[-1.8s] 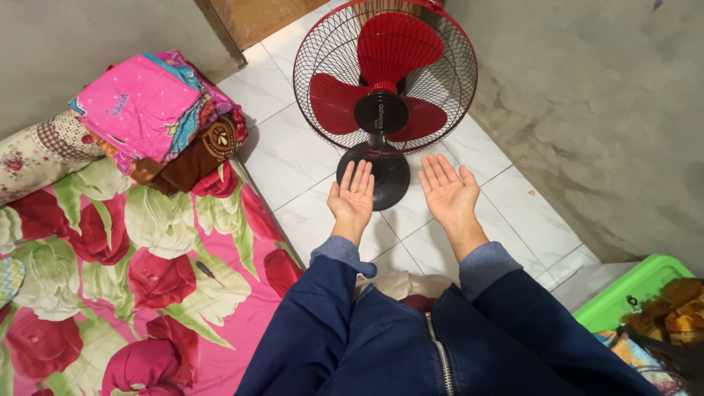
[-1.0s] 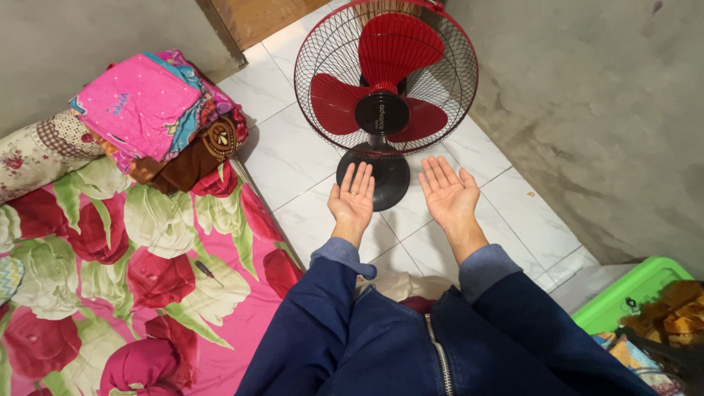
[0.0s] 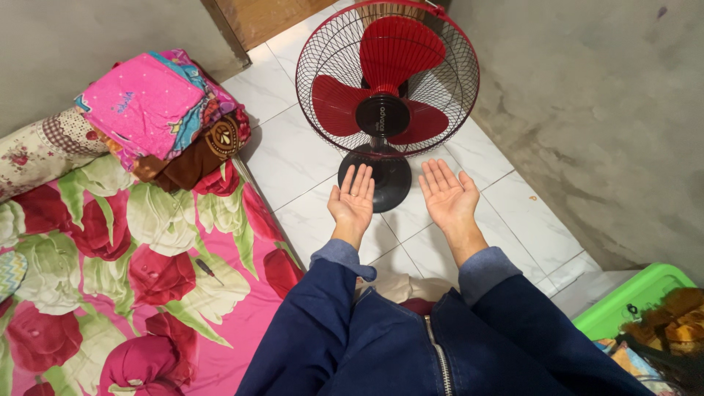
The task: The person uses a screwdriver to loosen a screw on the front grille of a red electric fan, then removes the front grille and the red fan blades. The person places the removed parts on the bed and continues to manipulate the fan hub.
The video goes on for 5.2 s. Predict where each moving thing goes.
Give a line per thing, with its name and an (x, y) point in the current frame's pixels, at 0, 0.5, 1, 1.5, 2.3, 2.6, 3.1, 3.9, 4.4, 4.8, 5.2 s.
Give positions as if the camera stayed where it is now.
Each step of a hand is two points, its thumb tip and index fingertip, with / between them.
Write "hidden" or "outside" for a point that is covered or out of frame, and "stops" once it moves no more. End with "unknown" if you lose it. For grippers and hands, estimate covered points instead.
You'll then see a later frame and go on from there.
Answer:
screwdriver with dark and red handle: (207, 270) (207, 270) (207, 270) (207, 270) (207, 270) (207, 270) (207, 270) (207, 270) (168, 271) (185, 264) (187, 263)
left hand: (334, 187)/(354, 165) (331, 190)/(350, 169) (310, 221)/(327, 199) (254, 294)/(265, 265) (162, 344)/(168, 312) (173, 341)/(180, 318) (204, 321)/(214, 309) (220, 293)/(222, 289) (198, 290)/(200, 287) (197, 291)/(201, 285) (196, 283)/(194, 282)
right hand: (461, 173)/(437, 160) (459, 176)/(436, 162) (432, 187)/(410, 180) (351, 211)/(331, 212) (232, 244)/(222, 251) (219, 253)/(216, 257) (182, 244)/(183, 248) (191, 259)/(172, 258) (174, 266)/(162, 272) (183, 265)/(179, 267) (189, 262)/(184, 261)

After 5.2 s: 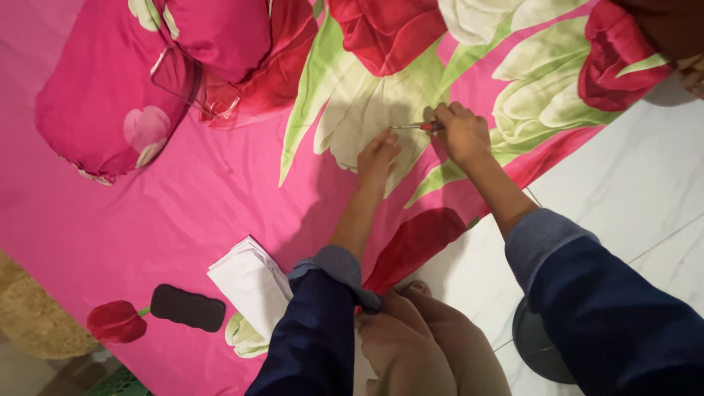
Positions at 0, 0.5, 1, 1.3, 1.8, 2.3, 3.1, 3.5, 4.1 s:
screwdriver with dark and red handle: (431, 126) (444, 115) (525, 115) (698, 149) outside hidden hidden hidden hidden
left hand: (390, 143)/(389, 131) (416, 101)/(412, 89) (498, 23)/(490, 14) outside unknown
right hand: (434, 130)/(436, 119) (461, 127)/(464, 96) (691, 168)/(672, 121) unknown

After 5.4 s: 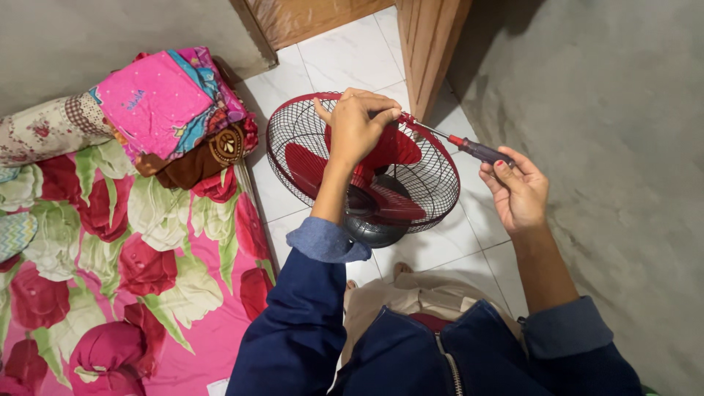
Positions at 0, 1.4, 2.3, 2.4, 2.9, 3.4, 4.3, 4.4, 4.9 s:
screwdriver with dark and red handle: (464, 144) (448, 156) stops
left hand: (399, 109)/(399, 110) (383, 108)/(386, 109) (379, 112)/(379, 113) stops
right hand: (502, 163)/(501, 151) (489, 169)/(475, 183) (487, 174)/(480, 167) (486, 174)/(479, 167) (489, 172)/(483, 162) (490, 179)/(485, 161) (488, 179)/(487, 164) stops

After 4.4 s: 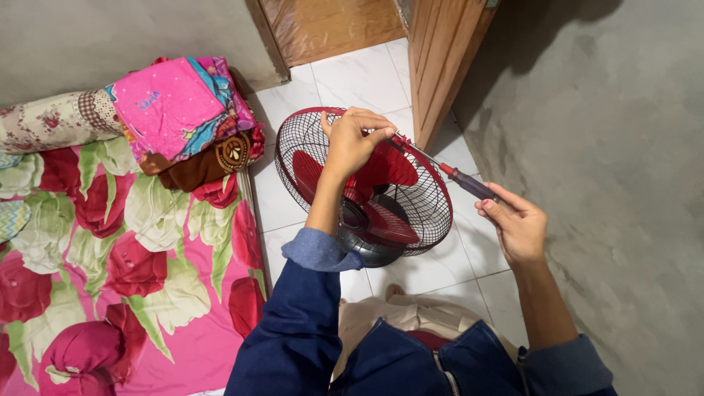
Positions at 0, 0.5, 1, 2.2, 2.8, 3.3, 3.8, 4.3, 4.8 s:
left hand: (392, 129)/(393, 131) (392, 128)/(393, 130) (393, 129)/(393, 131) (391, 129)/(392, 131) (390, 129)/(391, 130) (392, 128)/(393, 130) (391, 132)/(392, 131) (396, 152)/(392, 131) (396, 152)/(392, 132)
right hand: (489, 202)/(490, 186) (490, 203)/(492, 188) (498, 196)/(494, 186) (494, 198)/(497, 175) (495, 194)/(486, 188) (490, 194)/(488, 177) (485, 190)/(483, 174) (495, 180)/(473, 180) (470, 194)/(477, 176)

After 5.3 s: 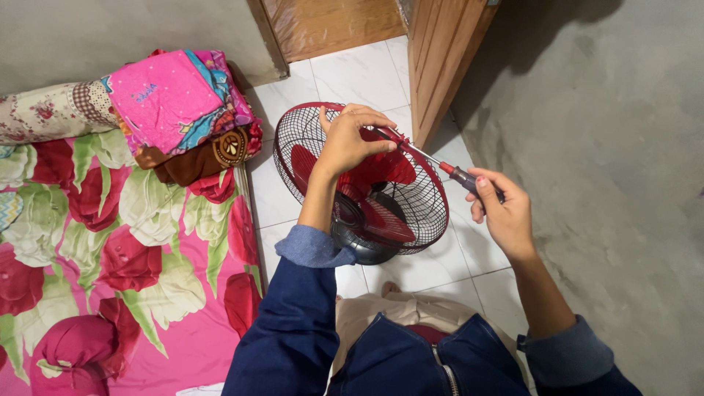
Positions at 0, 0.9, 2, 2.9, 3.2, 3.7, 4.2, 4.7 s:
left hand: (396, 149)/(392, 130) (392, 149)/(389, 130) (388, 131)/(387, 129) stops
right hand: (482, 180)/(470, 173) (463, 187)/(476, 173) (462, 189)/(461, 189) (469, 180)/(459, 186) (458, 193)/(466, 175) (469, 181)/(464, 199) (455, 196)/(467, 181) (465, 185)/(460, 178)

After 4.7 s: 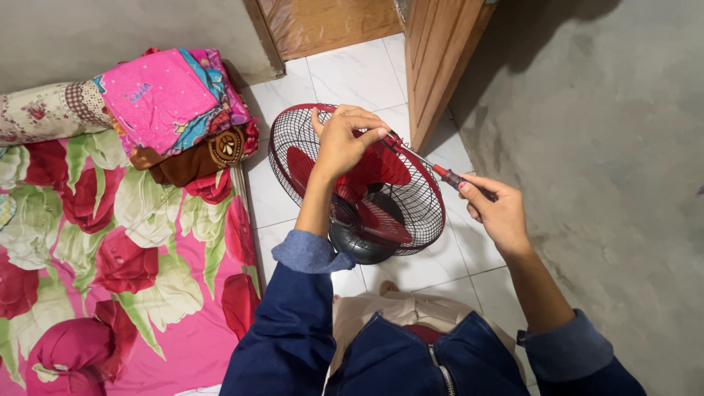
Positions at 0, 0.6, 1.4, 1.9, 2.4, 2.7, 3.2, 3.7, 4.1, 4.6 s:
right hand: (464, 184)/(458, 178) (458, 195)/(466, 182) (472, 176)/(458, 188) (453, 198)/(461, 185) (461, 185)/(456, 180) (475, 177)/(467, 174) (457, 192)/(464, 184) (471, 179)/(459, 194) (456, 200)/(468, 185) (459, 190)/(461, 190)

